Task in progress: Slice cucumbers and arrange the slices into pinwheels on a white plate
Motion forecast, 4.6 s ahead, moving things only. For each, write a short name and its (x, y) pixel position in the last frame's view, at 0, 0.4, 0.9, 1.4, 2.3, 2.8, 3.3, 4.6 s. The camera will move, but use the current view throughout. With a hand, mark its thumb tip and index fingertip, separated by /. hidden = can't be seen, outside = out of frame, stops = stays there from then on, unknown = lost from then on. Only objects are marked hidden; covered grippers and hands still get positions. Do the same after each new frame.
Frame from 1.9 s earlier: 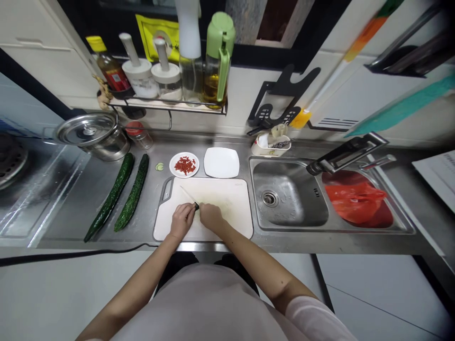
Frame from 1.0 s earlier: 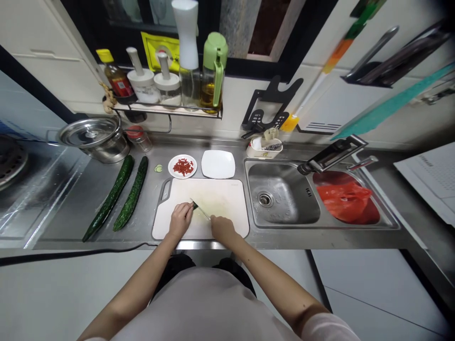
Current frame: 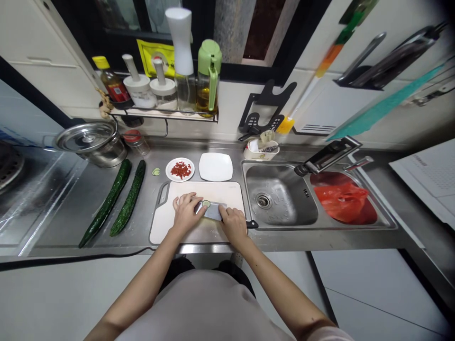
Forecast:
kitchen knife with black handle: (216, 212) (215, 209) (217, 207) (218, 207) (208, 201) (199, 206) (197, 208) (200, 213)
thin round cucumber slice: (206, 204) (199, 194) (175, 186) stops
left hand: (204, 206)/(202, 199) (197, 195)/(196, 195) (173, 188)/(173, 186) (174, 187)/(173, 184) (190, 211)/(192, 207) stops
right hand: (222, 217)/(220, 206) (225, 215)/(224, 205) (229, 215)/(229, 206) (229, 215)/(229, 209) (217, 212)/(217, 214) (208, 216)/(208, 217) (207, 218)/(207, 219) (214, 226)/(212, 227)

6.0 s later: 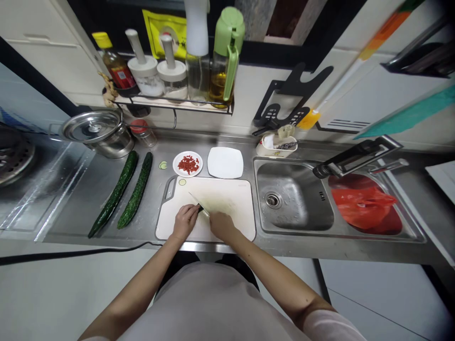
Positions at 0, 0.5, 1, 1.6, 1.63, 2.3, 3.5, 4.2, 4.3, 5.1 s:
kitchen knife with black handle: (202, 208) (199, 204) (199, 205) (201, 206) (200, 206) (208, 204) (221, 213) (223, 209) stops
thin round cucumber slice: hidden hidden hidden hidden hidden (208, 203) (210, 199) (185, 182) stops
left hand: (196, 211)/(200, 206) (196, 211)/(200, 205) (196, 211)/(200, 207) (196, 210)/(200, 206) (196, 210)/(200, 206) (195, 211)/(198, 205) (210, 199)/(209, 199) (184, 182)/(182, 180) (184, 183)/(182, 180) (186, 193)/(185, 190)
right hand: (212, 218)/(211, 218) (209, 214)/(208, 215) (212, 217)/(209, 217) (213, 216)/(211, 218) (212, 215)/(210, 216) (221, 213)/(219, 212) (231, 218)/(230, 208) (237, 219)/(236, 209) (236, 218)/(235, 209) (234, 218)/(233, 212)

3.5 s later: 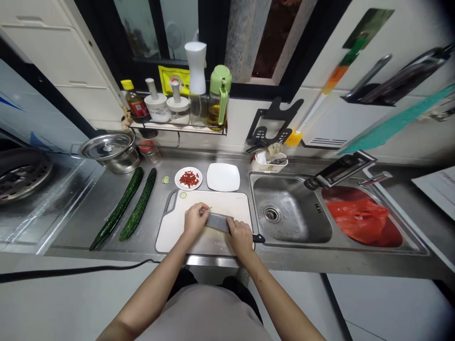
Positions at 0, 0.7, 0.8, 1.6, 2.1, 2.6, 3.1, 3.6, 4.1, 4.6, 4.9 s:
kitchen knife with black handle: (220, 224) (221, 220) (221, 220) (220, 220) (217, 213) (210, 217) (205, 221) (205, 221) (203, 219) (205, 221) (200, 217)
thin round cucumber slice: (208, 209) (185, 195) stops
left hand: (208, 210)/(208, 210) (184, 195)/(183, 193) (184, 195)/(183, 193) (186, 205)/(185, 202) (194, 220)/(196, 217) (198, 223)/(201, 220) stops
right hand: (229, 229)/(228, 219) (234, 229)/(234, 220) (234, 229)/(233, 220) (232, 228)/(231, 223) (224, 225)/(224, 227) (217, 229)/(220, 231) (215, 231)/(216, 233) (215, 233)/(215, 232) (214, 231)/(213, 231) (215, 232)/(214, 232) (210, 226)/(209, 226)

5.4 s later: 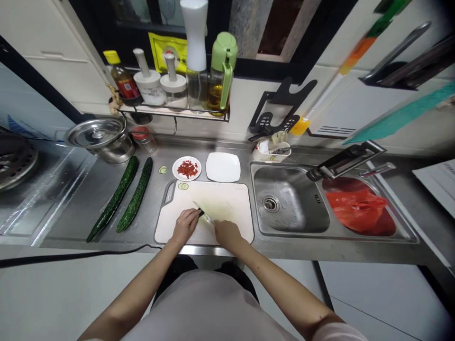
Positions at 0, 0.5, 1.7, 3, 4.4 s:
kitchen knife with black handle: (205, 215) (201, 210) (204, 212) (214, 216) (217, 220)
left hand: (197, 216)/(201, 211) (197, 216)/(201, 211) (197, 216)/(202, 210) (196, 214)/(199, 209) (215, 213)/(217, 212)
right hand: (217, 227)/(216, 227) (212, 220)/(210, 220) (215, 223)/(213, 223) (226, 226)/(223, 226) (223, 227)/(222, 216)

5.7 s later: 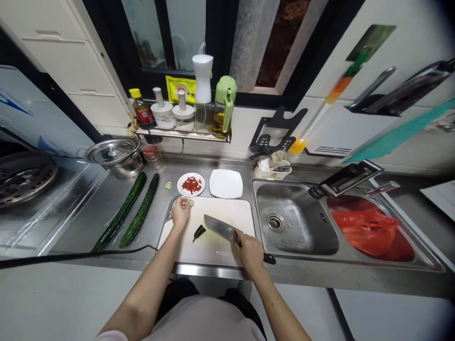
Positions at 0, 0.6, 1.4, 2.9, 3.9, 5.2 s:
kitchen knife with black handle: (223, 229) (225, 229) (224, 229) (206, 228) stops
thin round cucumber slice: (198, 209) (192, 201) stops
right hand: (237, 242)/(236, 230) (238, 241)/(237, 231) (237, 241)/(235, 232) (216, 240)/(216, 240) (219, 243)/(218, 243) (216, 241)/(215, 241)

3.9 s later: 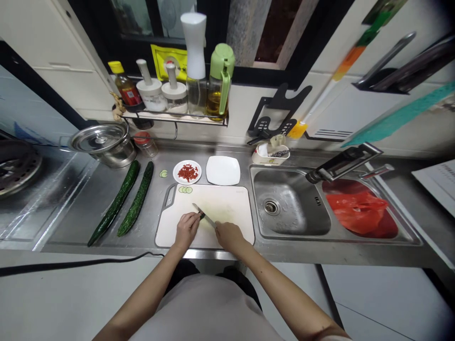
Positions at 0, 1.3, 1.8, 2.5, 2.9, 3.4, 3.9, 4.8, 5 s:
kitchen knife with black handle: (206, 217) (204, 218) (199, 212) (197, 210) (205, 219) (200, 212) (196, 208) (217, 224) (219, 222)
right hand: (217, 229)/(217, 228) (215, 227)/(214, 227) (210, 222)/(208, 222) (206, 219)/(205, 218) (217, 229)/(215, 229) (211, 223)/(210, 223) (204, 217)/(203, 216) (230, 236)/(227, 235) (233, 234)/(229, 228)

